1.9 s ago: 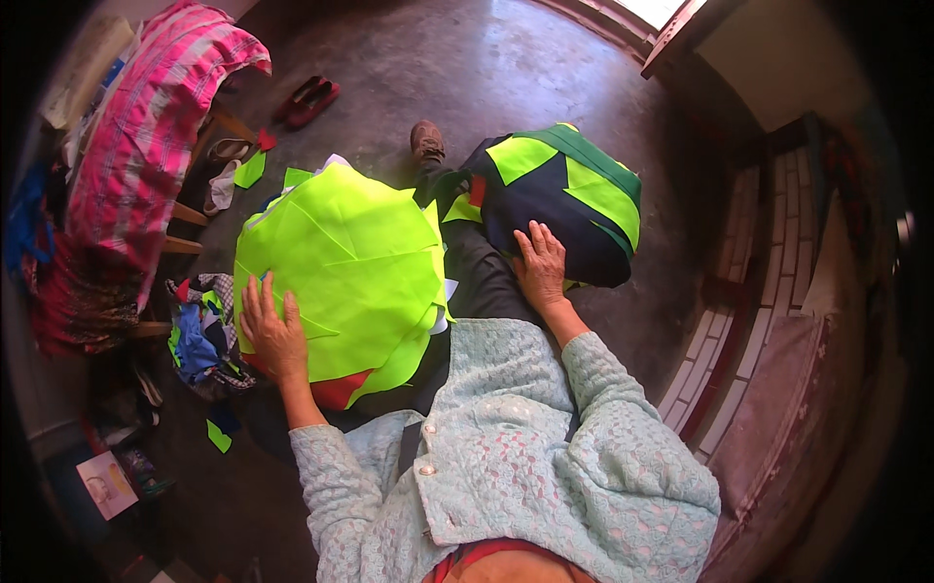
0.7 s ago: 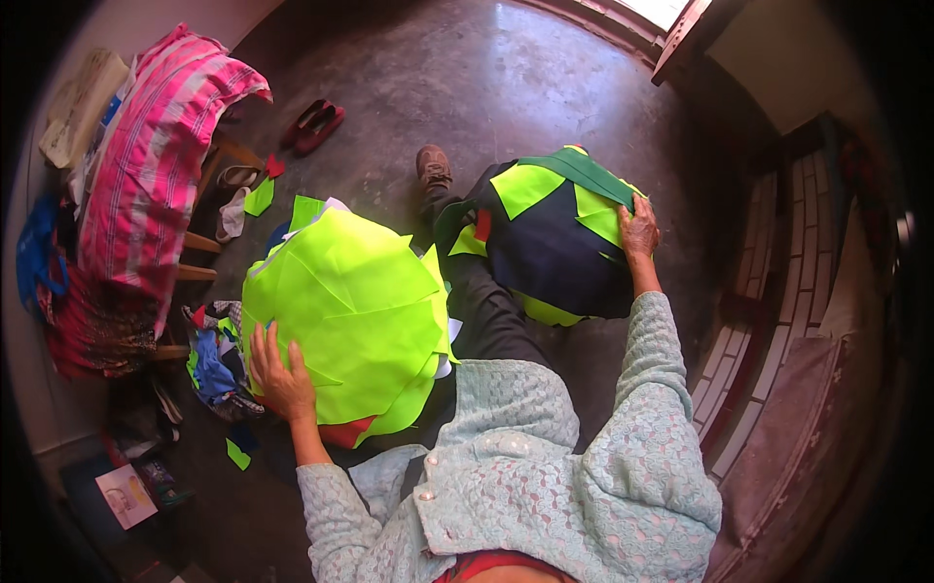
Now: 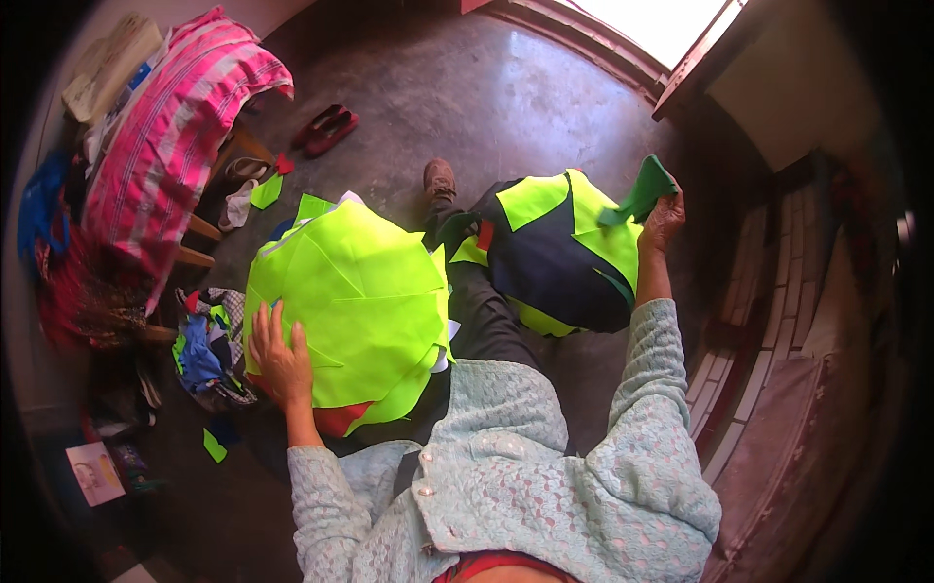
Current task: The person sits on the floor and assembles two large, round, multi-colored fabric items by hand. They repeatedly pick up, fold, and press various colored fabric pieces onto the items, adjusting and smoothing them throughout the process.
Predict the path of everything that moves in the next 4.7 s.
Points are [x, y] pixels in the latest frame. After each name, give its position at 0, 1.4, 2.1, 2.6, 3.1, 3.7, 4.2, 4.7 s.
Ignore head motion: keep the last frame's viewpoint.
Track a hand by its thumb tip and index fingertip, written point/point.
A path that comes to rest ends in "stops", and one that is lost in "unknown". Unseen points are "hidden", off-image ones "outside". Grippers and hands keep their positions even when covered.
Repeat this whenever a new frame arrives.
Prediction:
dark green fabric strip: [647, 187] [353, 352] [308, 271] [310, 268] [317, 262] [325, 252] stops
left hand: [295, 326]/[277, 305] [316, 358]/[311, 343] [254, 344]/[245, 311] [310, 298]/[282, 275] [302, 307]/[276, 282] [297, 309]/[273, 283] stops
right hand: [665, 184]/[664, 174] [424, 332]/[401, 322] [412, 257]/[381, 228] [356, 261]/[348, 221] [348, 268]/[342, 226] [539, 239]/[547, 213] [580, 238]/[590, 225] [579, 237]/[586, 229]

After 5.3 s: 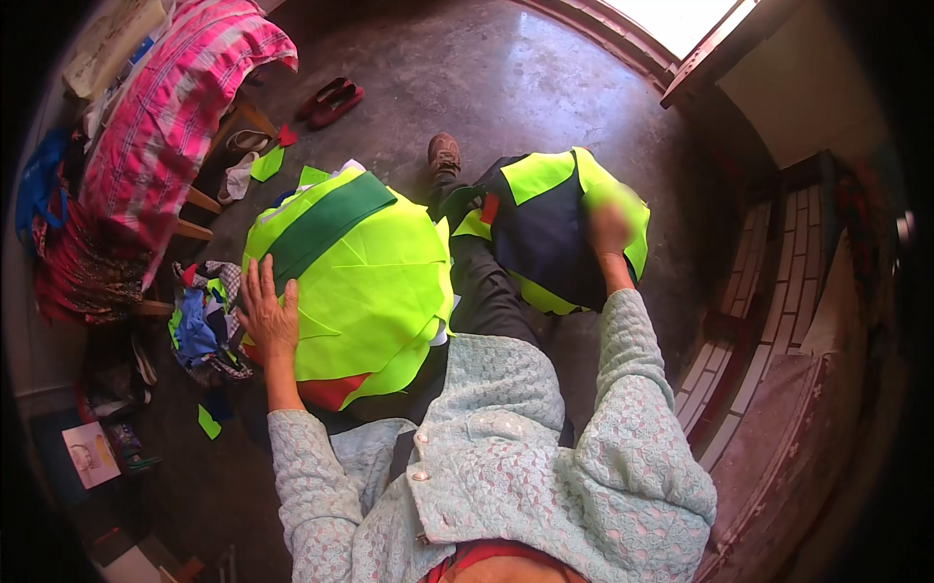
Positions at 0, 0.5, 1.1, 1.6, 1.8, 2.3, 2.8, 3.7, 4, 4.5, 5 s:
pointed neon yellow fabric piece: [613, 201] [627, 189] [201, 345] [229, 370] [254, 341] [271, 330] [274, 328] [253, 360] [261, 350] [281, 334] [274, 325]
left hand: [290, 282]/[266, 257] [297, 279]/[272, 253] [307, 270]/[277, 246] [303, 273]/[278, 249] [281, 277]/[268, 260] [282, 278]/[264, 274] [269, 288]/[247, 277] [249, 327]/[237, 314] [255, 328]/[248, 314] [263, 324]/[257, 317] [258, 337]/[225, 336]
right hand: [594, 206]/[600, 208] [651, 194]/[648, 191] [422, 216]/[405, 194] [357, 327]/[359, 317] [385, 278]/[379, 240] [379, 239]/[388, 223] [373, 240]/[389, 229] [343, 269]/[352, 252] [325, 269]/[333, 252] [316, 246]/[329, 229] [333, 311]/[321, 262]

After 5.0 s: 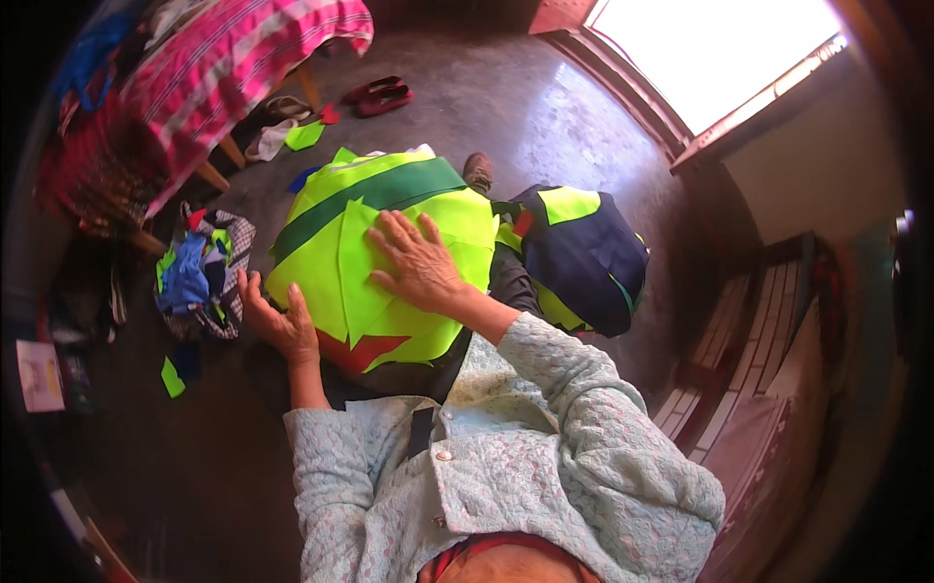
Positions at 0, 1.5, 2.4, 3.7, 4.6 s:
pointed neon yellow fabric piece: [324, 270] [339, 250] stops
small neon yellow fabric piece: [569, 204] [573, 198] [445, 224] [418, 224] [419, 217]
left hand: [291, 283]/[254, 273] [367, 265]/[347, 231] [378, 258]/[354, 225] [365, 255]/[351, 229] unknown
right hand: [373, 278]/[374, 228] [564, 203]/[565, 200] [419, 263]/[423, 231] [403, 251]/[397, 208] [526, 279]/[534, 244]

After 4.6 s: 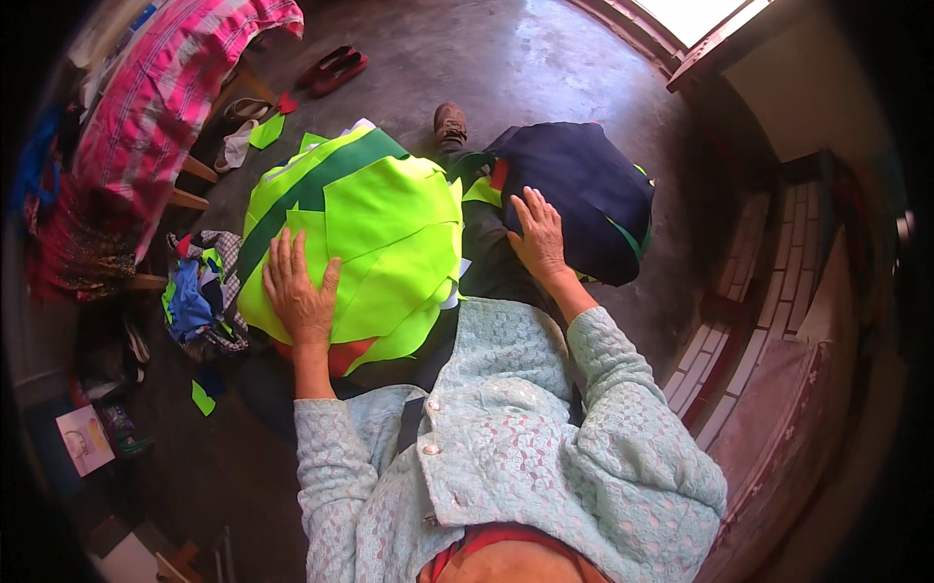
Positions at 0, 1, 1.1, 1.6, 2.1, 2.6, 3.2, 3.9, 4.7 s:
wide navy fabric piece: [565, 219] [562, 181] [569, 174] [377, 194] [362, 275] [366, 280] [375, 275] stops
right hand: [514, 234]/[515, 196] [565, 190]/[554, 190] [592, 186]/[569, 179] [386, 276]/[378, 211] [468, 232]/[464, 204] [456, 228]/[461, 206] [460, 204]/[470, 192] [397, 281]/[390, 231] [631, 223]/[648, 216]

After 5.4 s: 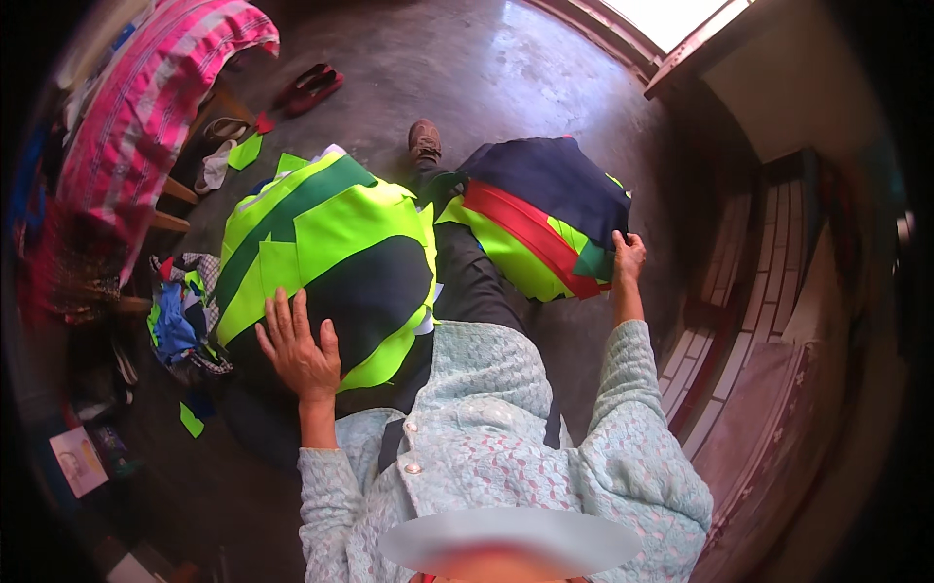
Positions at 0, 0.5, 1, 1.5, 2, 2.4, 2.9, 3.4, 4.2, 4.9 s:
long navy fabric piece: [555, 184] [573, 132] [435, 121] [209, 166] [292, 243] [300, 239] [291, 264] [289, 261] [308, 230] [308, 230]
tapered navy fabric piece: hidden [286, 462] [286, 462] [286, 462] [286, 462] [286, 462] [286, 462] [286, 462] [286, 462] [568, 161]
left hand: [327, 319]/[299, 290] [335, 314]/[305, 286] [435, 337]/[347, 271] [168, 302]/[146, 285] [222, 331]/[218, 308] [224, 329]/[223, 311] [219, 327]/[202, 311] [239, 326]/[217, 301] [313, 274]/[288, 241] [308, 278]/[284, 245]
right hand: [614, 231]/[620, 235] [645, 128]/[634, 122] [643, 43]/outside outside [379, 186]/[386, 175] [392, 190]/[401, 185] [347, 267]/[335, 216] [338, 275]/[328, 228] [468, 207]/[471, 187] [608, 213]/[611, 209]

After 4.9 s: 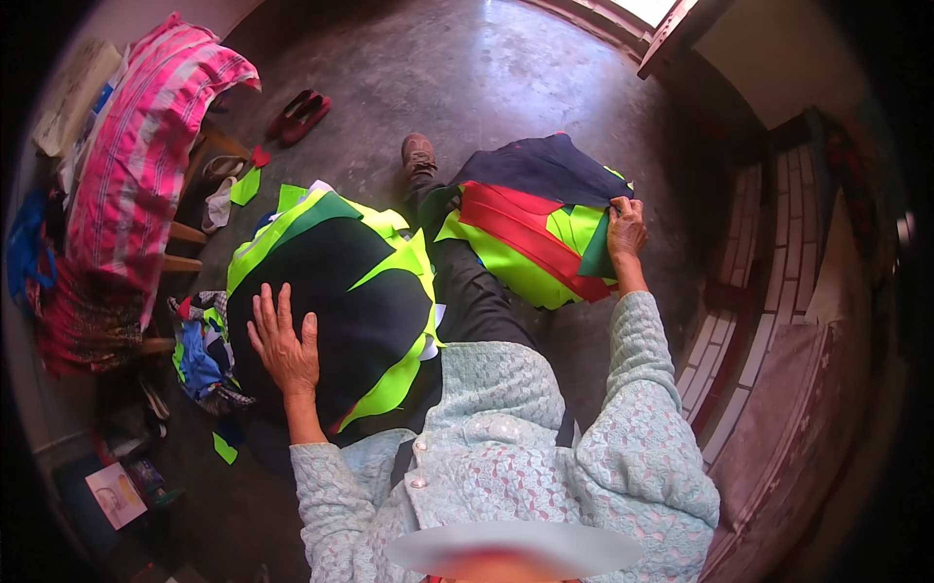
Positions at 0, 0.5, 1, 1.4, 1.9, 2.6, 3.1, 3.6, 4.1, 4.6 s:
tapered navy fabric piece: [546, 171] [539, 168] [524, 163] [481, 92] [312, 192] [173, 458] [166, 464] [176, 417] [225, 344] [212, 353]
small red fabric scrap: hidden hidden hidden [551, 142] [517, 157] [300, 319] [325, 293] [293, 308] stops
right hand: [611, 207]/[614, 202] [621, 192]/[622, 191] [626, 133]/[625, 129] [611, 44]/[603, 34] [543, 26]/[520, 11] [309, 332]/[292, 332] [339, 247]/[332, 218] [312, 291]/[300, 251] stops

